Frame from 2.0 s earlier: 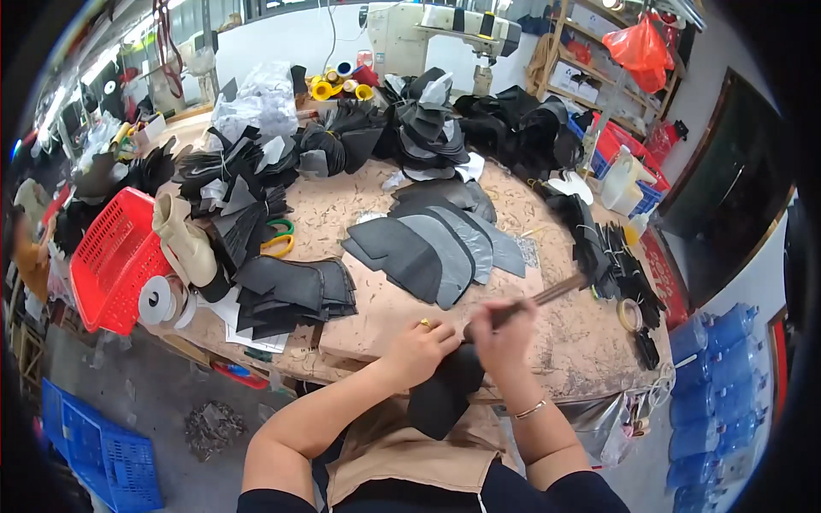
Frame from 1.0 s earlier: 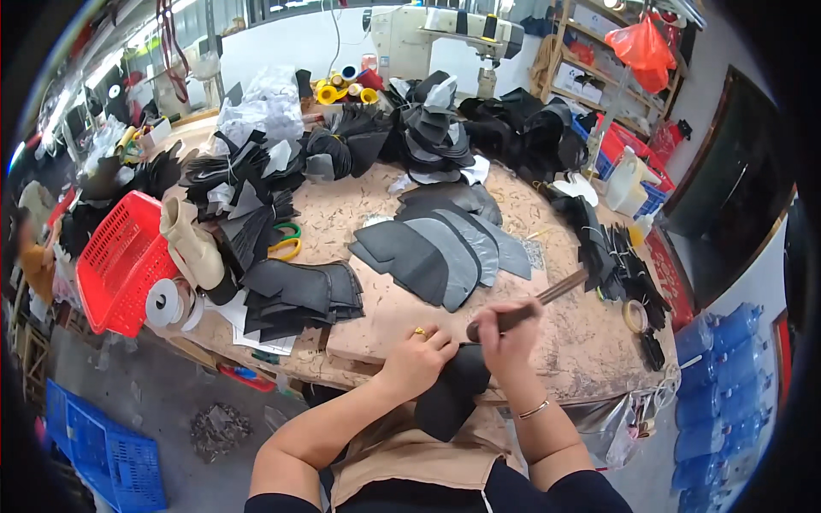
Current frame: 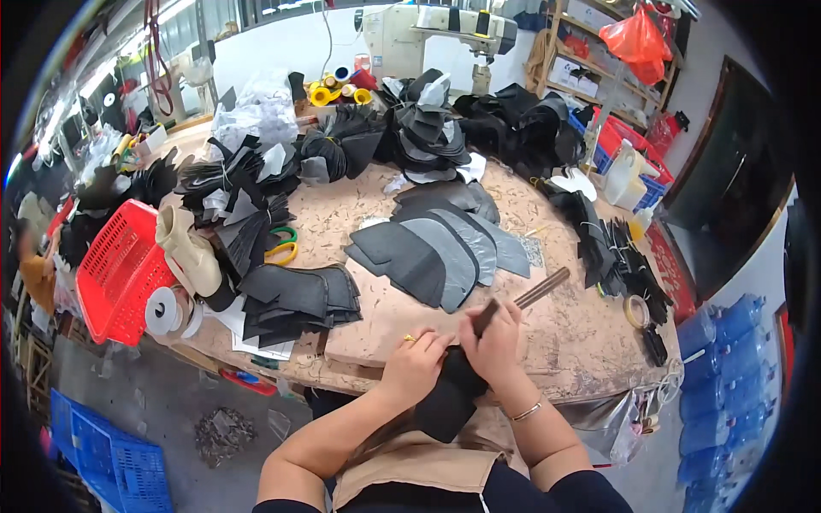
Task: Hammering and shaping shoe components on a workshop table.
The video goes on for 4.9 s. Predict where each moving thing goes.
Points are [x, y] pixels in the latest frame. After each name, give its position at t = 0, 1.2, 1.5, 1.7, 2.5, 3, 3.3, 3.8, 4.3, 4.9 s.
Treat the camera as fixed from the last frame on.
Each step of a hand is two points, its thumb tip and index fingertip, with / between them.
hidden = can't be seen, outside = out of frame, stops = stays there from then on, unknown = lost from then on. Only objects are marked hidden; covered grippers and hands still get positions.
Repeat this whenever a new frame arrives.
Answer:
wooden-handled cobbler's hammer: [508, 308] [514, 305] [508, 307] [502, 307] [567, 319] [558, 320] [541, 309] [541, 307] [550, 305] [532, 303]
black leather shoe piece: [449, 394] [449, 396] [449, 396] [448, 398] [459, 363] stops
left hand: [440, 356]/[449, 342] [438, 365]/[446, 352] [436, 367]/[445, 352] [436, 362]/[441, 348] [485, 337]/[486, 336] [463, 345]/[477, 342] [464, 343]/[480, 336] [461, 345]/[476, 338] stops
right hand: [469, 316]/[475, 316] [466, 318]/[475, 314] [458, 322]/[464, 317] [458, 320]/[468, 319] [521, 322]/[527, 317] [524, 319]/[532, 315] [495, 312]/[505, 308] [499, 308]/[509, 305] [505, 307]/[514, 303] [493, 307]/[501, 304]

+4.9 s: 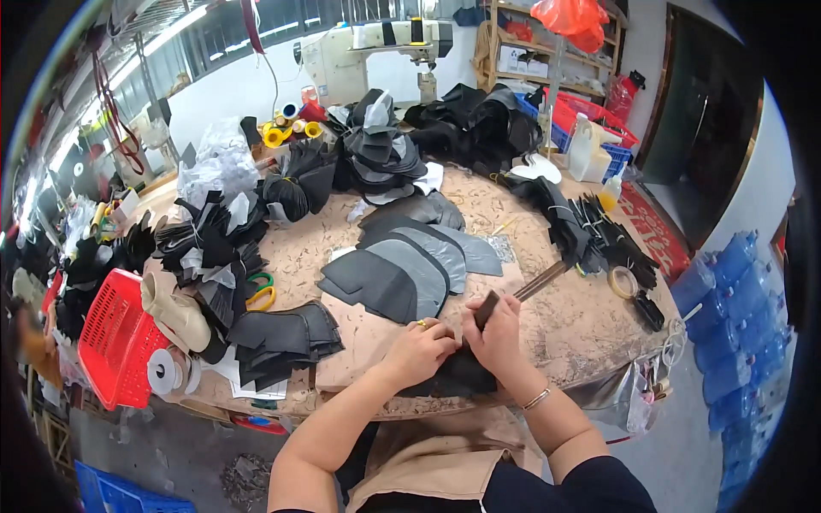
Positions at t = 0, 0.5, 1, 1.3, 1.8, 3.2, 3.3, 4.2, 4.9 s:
wooden-handled cobbler's hammer: [507, 301] [506, 300] [502, 294] [493, 297] [500, 294] [472, 295] [484, 289] [458, 300] [464, 298]
black leather shoe piece: [450, 374] [448, 373] [444, 373] [444, 373] [440, 372] [431, 373] stops
left hand: [450, 352]/[456, 346] [437, 354]/[449, 345] [429, 351]/[438, 346] [433, 350]/[440, 345] [426, 349]/[434, 344] [413, 350]/[420, 345] [414, 351]/[422, 346] [407, 351]/[414, 344] [399, 360]/[408, 347]
right hand: [469, 313]/[476, 308] [469, 307]/[476, 303] [463, 306]/[471, 301] [453, 312]/[462, 307] [456, 308]/[464, 302] [436, 308]/[445, 301] [441, 306]/[449, 300] [415, 315]/[421, 309] [418, 316]/[426, 310]

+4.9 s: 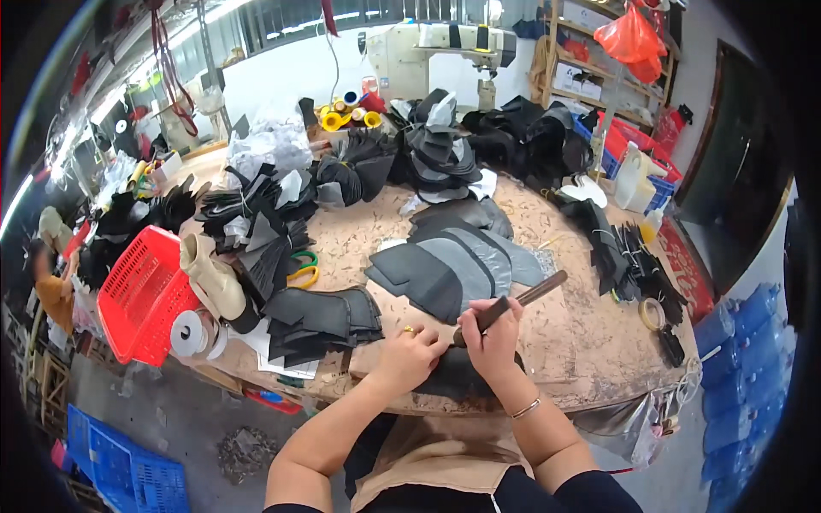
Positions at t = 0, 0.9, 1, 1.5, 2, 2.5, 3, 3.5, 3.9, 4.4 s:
wooden-handled cobbler's hammer: [508, 304] [494, 305] [494, 299] [494, 299] [485, 305] [481, 300] [479, 301] [548, 307] [550, 327] [547, 325]
black leather shoe piece: [459, 374] [458, 374] [457, 372] [457, 372] [456, 373] [455, 373] [453, 374] [478, 393] [482, 401] [480, 402]
left hand: [433, 356]/[444, 344] [433, 355]/[440, 347] [434, 353]/[438, 345] [428, 362]/[434, 354] [426, 359]/[432, 349] [427, 362]/[431, 355] [423, 365]/[425, 356] [467, 349]/[474, 345] [473, 361]/[478, 355] [468, 362]/[478, 358]
right hand: [462, 314]/[470, 310] [447, 314]/[456, 310] [445, 313]/[454, 308] [446, 311]/[455, 306] [438, 319]/[446, 315] [434, 317]/[442, 312] [431, 320]/[441, 313] [513, 311]/[520, 303] [504, 341]/[517, 332] [499, 334]/[512, 325]

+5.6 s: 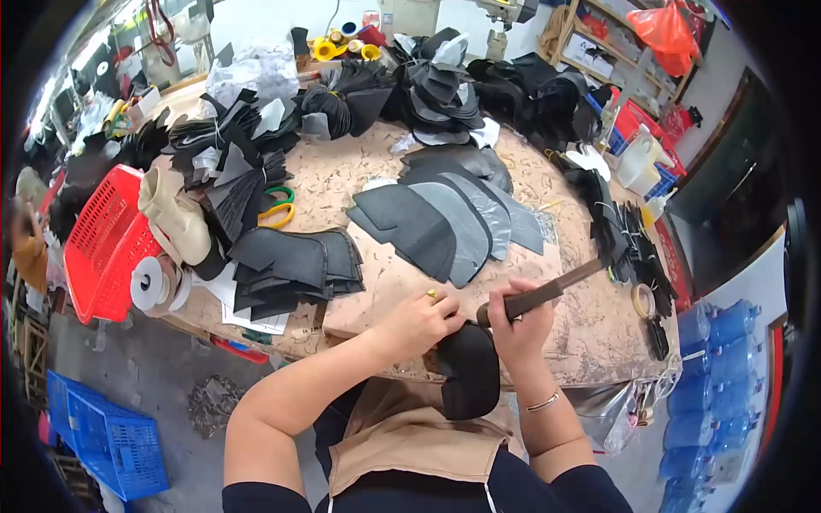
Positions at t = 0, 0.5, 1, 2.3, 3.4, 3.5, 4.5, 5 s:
wooden-handled cobbler's hammer: [544, 292] [517, 279] [520, 283] [555, 294] [560, 313] [557, 307] [512, 313] [528, 306]
black leather shoe piece: [468, 369] [469, 368] [469, 368] [466, 369] [371, 277] [398, 294] [393, 288] [396, 295]
left hand: [437, 330]/[459, 318] [436, 331]/[452, 321] [429, 337]/[446, 319] [441, 370]/[463, 351] [389, 313]/[373, 288] [408, 325]/[382, 288] [419, 348]/[435, 333] [426, 371]/[431, 336]
right hand: [484, 295]/[501, 286] [472, 290]/[485, 281] [468, 290]/[482, 284] [506, 298]/[523, 288] [523, 314]/[539, 304] [518, 309]/[532, 301] [457, 321]/[473, 310] [485, 310]/[500, 305]

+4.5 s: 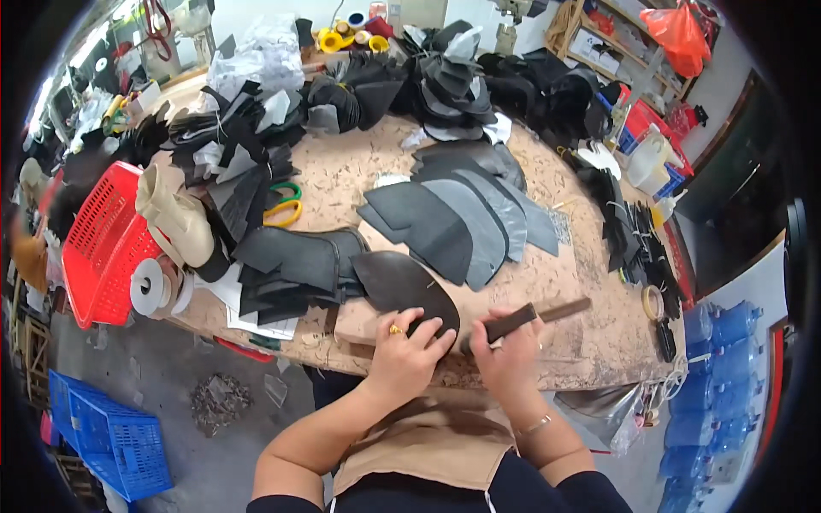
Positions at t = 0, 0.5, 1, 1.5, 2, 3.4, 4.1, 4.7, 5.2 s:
wooden-handled cobbler's hammer: [529, 318] [543, 310] [564, 317] [567, 317] [562, 315] [579, 306] [575, 306] [569, 296] [568, 296]
black leather shoe piece: [405, 291] [408, 299] [293, 219] [301, 237] [284, 240] stops
black leather shoe piece: [425, 223] [425, 223] [425, 223] [425, 223] [418, 226] [459, 374] [465, 382] stops
left hand: [432, 352]/[449, 338] [438, 376]/[444, 341] [233, 222]/[228, 211] [310, 235]/[302, 209] [393, 211]/[381, 177] [488, 313]/[490, 290] [492, 328]/[499, 324] [482, 336]/[499, 331] [480, 326]/[498, 320]
right hand: [472, 326]/[489, 316] [500, 314]/[515, 308] [519, 321]/[545, 302] [519, 321]/[544, 306] [513, 322]/[537, 306] [543, 303]/[555, 295] [541, 304]/[545, 307] [526, 299]/[532, 303] [528, 299]/[534, 303]

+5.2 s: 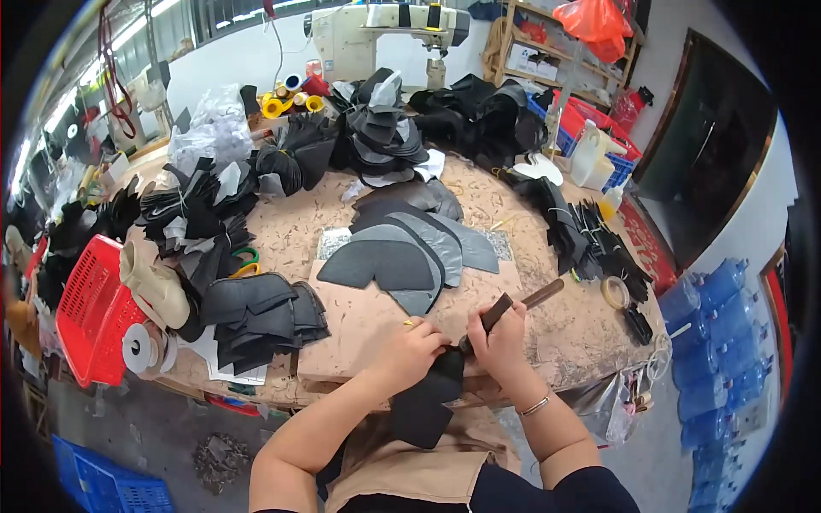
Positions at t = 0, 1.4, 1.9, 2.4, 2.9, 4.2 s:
wooden-handled cobbler's hammer: [509, 307] [495, 307] [489, 299] [486, 300] [505, 306] [468, 305]
left hand: [433, 350]/[449, 341] [417, 354]/[431, 342] [418, 363]/[433, 352] [412, 365]/[424, 355] [415, 364]/[426, 351] [409, 368]/[420, 358]
right hand: [470, 318]/[477, 320] [452, 316]/[459, 320] [451, 310]/[458, 313] [446, 314]/[453, 319] [450, 313]/[455, 317] [426, 322]/[433, 325]

